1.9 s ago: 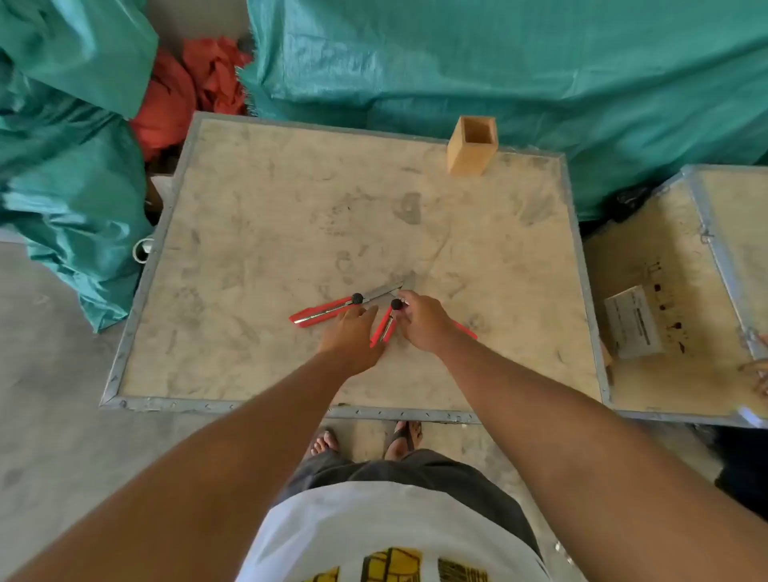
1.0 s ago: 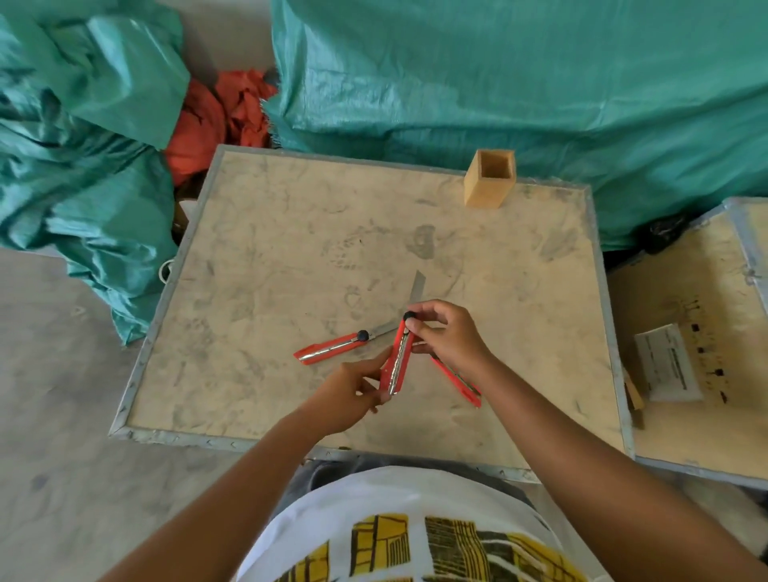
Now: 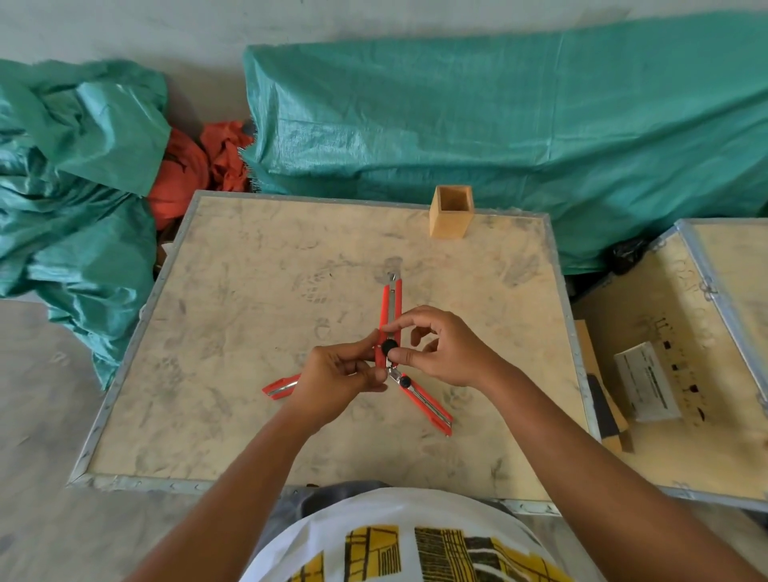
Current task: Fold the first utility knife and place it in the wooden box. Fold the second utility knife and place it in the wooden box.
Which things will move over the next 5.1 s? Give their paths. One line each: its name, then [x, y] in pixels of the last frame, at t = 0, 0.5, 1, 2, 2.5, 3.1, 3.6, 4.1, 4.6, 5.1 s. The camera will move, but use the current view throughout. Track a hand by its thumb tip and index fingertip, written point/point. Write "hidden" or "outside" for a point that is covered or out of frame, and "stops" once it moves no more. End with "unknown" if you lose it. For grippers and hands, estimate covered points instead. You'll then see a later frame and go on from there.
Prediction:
red utility knife: [391, 320] [408, 303] [445, 242] [460, 189] stops
red utility knife: [284, 386] [284, 386] [284, 386] [284, 386] [284, 386] [284, 386] [309, 379] [305, 367] [378, 343] [401, 314]
left hand: [382, 374]/[383, 336] [398, 361]/[397, 321] [428, 290]/[436, 250] [445, 220]/[435, 181] [436, 235]/[425, 199] [316, 359]/[315, 336] [288, 394]/[304, 380] [286, 389]/[302, 355] [369, 381]/[376, 338] [392, 365]/[390, 327]
right hand: [389, 354]/[384, 332] [403, 338]/[403, 323] [448, 255]/[441, 236] [466, 196]/[463, 184] [462, 218]/[464, 205] [346, 357]/[342, 344] [321, 375]/[326, 367] [326, 342]/[329, 334] [388, 321]/[382, 305] [406, 348]/[397, 331]

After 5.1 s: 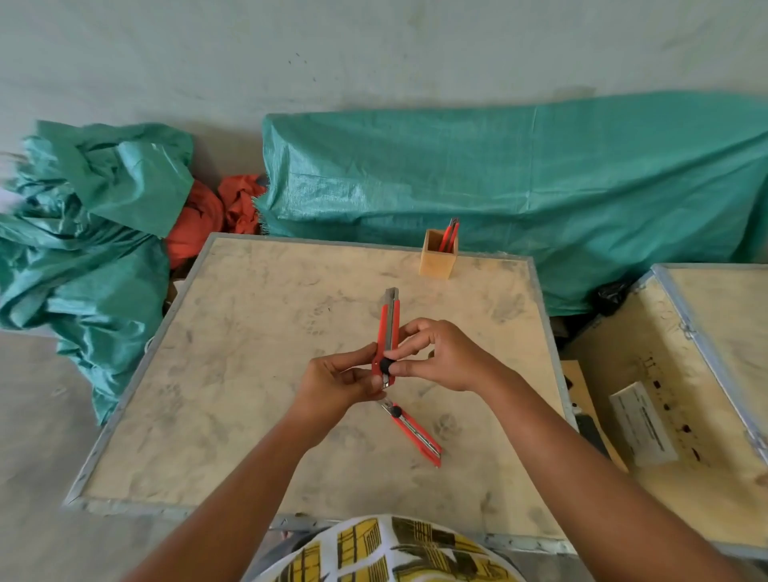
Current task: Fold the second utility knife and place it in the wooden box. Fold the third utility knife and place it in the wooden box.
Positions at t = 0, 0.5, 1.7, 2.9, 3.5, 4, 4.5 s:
red utility knife: [388, 337] [372, 320] [437, 272] [437, 240] stops
left hand: [379, 384]/[378, 350] [358, 367]/[362, 331] [421, 302]/[425, 277] [436, 255]/[437, 239] [413, 299]/[396, 280] [402, 434]/[374, 408] [404, 445]/[397, 418]
right hand: [392, 368]/[384, 353] [363, 352]/[359, 331] [439, 278]/[433, 263] [457, 241]/[454, 229] [437, 293]/[431, 282] [410, 394]/[399, 388] [410, 414]/[395, 405]

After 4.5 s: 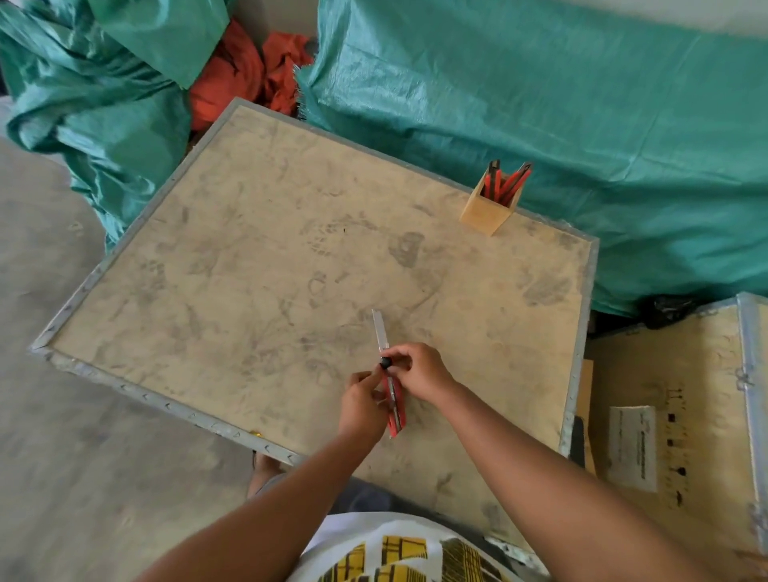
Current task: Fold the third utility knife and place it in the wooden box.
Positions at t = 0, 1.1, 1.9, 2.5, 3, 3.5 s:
red utility knife: [392, 396] [364, 319] [343, 273] [365, 272] [423, 263] [525, 194]
left hand: [379, 401]/[381, 371] [337, 341]/[356, 314] [306, 308]/[327, 275] [327, 308]/[351, 274] [388, 292]/[414, 260] [479, 211]/[490, 184]
right hand: [395, 372]/[383, 357] [364, 322]/[358, 303] [320, 305]/[322, 279] [336, 301]/[350, 284] [426, 274]/[425, 253] [526, 201]/[532, 183]

